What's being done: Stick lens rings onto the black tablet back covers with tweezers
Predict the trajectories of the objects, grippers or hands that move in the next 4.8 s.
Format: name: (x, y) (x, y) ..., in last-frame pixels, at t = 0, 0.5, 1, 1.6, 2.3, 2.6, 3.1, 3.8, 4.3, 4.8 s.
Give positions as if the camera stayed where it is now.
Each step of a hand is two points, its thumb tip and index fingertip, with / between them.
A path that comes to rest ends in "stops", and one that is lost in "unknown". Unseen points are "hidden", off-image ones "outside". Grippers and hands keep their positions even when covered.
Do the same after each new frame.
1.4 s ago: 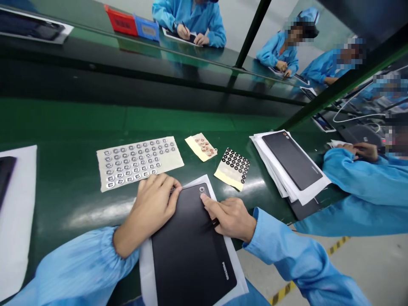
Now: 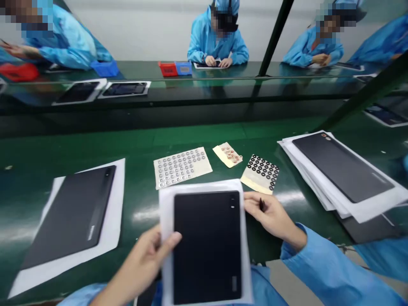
black tweezers: (262, 205) (373, 233) (353, 219) (346, 208) (263, 207) (232, 207) (229, 198) (225, 197) (227, 198) (254, 205)
black tablet cover with white liner: (207, 247) (96, 205) stops
black tablet cover with white liner: (341, 165) (341, 165) (341, 165) (331, 153) (249, 217) (204, 252) (207, 244) stops
right hand: (245, 204)/(236, 200) (344, 218)/(334, 213) (353, 213)/(347, 203) (347, 195)/(337, 189) (265, 215)/(254, 214) (237, 212)/(235, 205) (232, 200)/(231, 197) (231, 201)/(231, 197) (234, 205)/(232, 197) (266, 199)/(262, 195)

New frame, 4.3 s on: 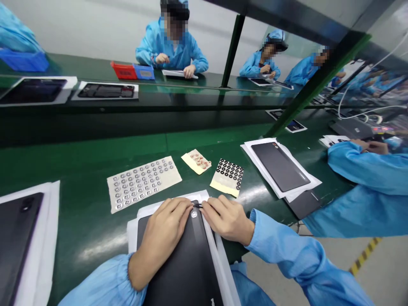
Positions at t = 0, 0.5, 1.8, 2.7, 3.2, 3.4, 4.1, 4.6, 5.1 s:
black tweezers: (200, 206) (226, 207) hidden (227, 207) (232, 194) (232, 186) (254, 168) (206, 229) (199, 233)
small yellow sheet with red films: (196, 162) (200, 161) outside hidden hidden hidden hidden hidden hidden
yellow sheet of black rings: (228, 177) (228, 177) (228, 177) (228, 177) (221, 172) (221, 165) (220, 170) (216, 172) (216, 172)
left hand: (190, 210)/(192, 207) (193, 158)/(196, 162) outside unknown
right hand: (206, 212)/(204, 204) (236, 199)/(232, 197) unknown

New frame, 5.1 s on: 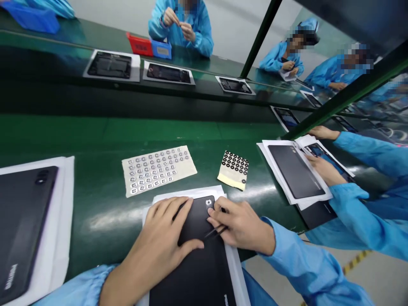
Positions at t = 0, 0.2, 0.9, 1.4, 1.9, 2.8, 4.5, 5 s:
black tweezers: (215, 229) (199, 180) (212, 190) (211, 224) (208, 223) (231, 193) (228, 216) (229, 224)
black tablet cover with white liner: (190, 259) (190, 259) (190, 259) (190, 259) (190, 259) (193, 249) (66, 239) (66, 239)
left hand: (198, 232)/(192, 200) (171, 180)/(172, 168) (173, 182)/(175, 169) (184, 195)/(185, 191) (184, 195)/(181, 197) (185, 202)/(180, 202) (140, 209)/(144, 195) (218, 228)/(221, 217)
right hand: (213, 218)/(209, 215) (189, 185)/(185, 185) (204, 190)/(200, 191) (220, 212)/(208, 202) (216, 211)/(208, 201) (219, 201)/(226, 207) (233, 220)/(228, 214) (233, 226)/(231, 224)

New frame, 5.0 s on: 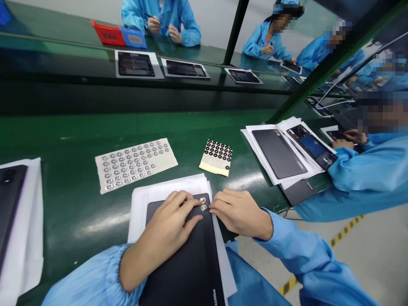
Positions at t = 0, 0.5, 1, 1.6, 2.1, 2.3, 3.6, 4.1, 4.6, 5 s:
black tweezers: (210, 209) (208, 202) (208, 199) (228, 187) (221, 181) (233, 173) (212, 230) (143, 161) (196, 182) (204, 225)
left hand: (198, 214)/(201, 203) (199, 200)/(200, 201) (201, 202)/(205, 198) (181, 171)/(182, 172) (212, 169)/(207, 172) (228, 166)/(228, 166) (170, 193)/(170, 192) (140, 170)/(145, 163) (137, 173)/(140, 157) (172, 192)/(175, 184)
right hand: (213, 210)/(213, 209) (211, 204)/(212, 201) (217, 203)/(212, 199) (225, 184)/(222, 178) (226, 176)/(222, 174) (228, 172)/(224, 167) (209, 219)/(205, 211) (153, 165)/(151, 163) (185, 184)/(184, 187) (211, 210)/(203, 201)

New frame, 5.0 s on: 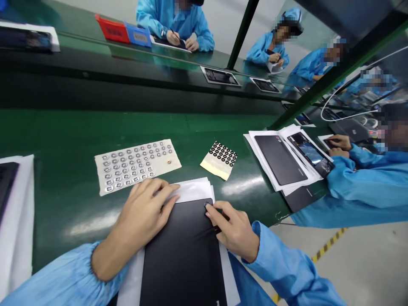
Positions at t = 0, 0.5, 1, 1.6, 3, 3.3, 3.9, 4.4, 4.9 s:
black tweezers: (209, 231) (205, 229) (213, 228) (227, 199) (228, 197) (212, 209) (207, 198) (206, 199) (210, 192)
black tablet cover with white liner: (182, 258) (182, 258) (182, 258) (187, 256) outside outside stops
left hand: (176, 196)/(179, 188) (176, 198)/(177, 194) (175, 198)/(177, 195) (174, 196)/(174, 195) outside unknown
right hand: (216, 216)/(208, 206) (213, 215)/(207, 205) (208, 215)/(205, 201) (209, 204)/(221, 211) (230, 195)/(226, 203) (216, 212)/(213, 206) (210, 200)/(208, 197) (211, 200)/(209, 196) (215, 197)/(212, 189)

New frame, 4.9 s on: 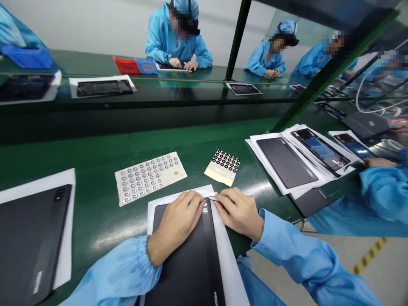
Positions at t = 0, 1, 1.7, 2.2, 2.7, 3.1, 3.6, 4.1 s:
black tweezers: (214, 199) (237, 179) (226, 194) (221, 172) (234, 156) (210, 233) (202, 205) (153, 175)
yellow sheet of black rings: (222, 167) (226, 169) (226, 168) (213, 169) (217, 172) stops
left hand: (201, 201)/(202, 201) (218, 173)/(215, 175) (204, 180)/(212, 182) (213, 174)/(210, 172) (211, 173)/(207, 167) (189, 210)/(190, 199) (149, 185)/(153, 174) (148, 188)/(156, 177)
right hand: (219, 203)/(216, 195) (238, 182)/(235, 180) (234, 184)/(231, 183) (215, 177)/(211, 174) (220, 160)/(220, 164) (212, 221)/(206, 213) (188, 205)/(189, 209) (163, 180)/(164, 180)

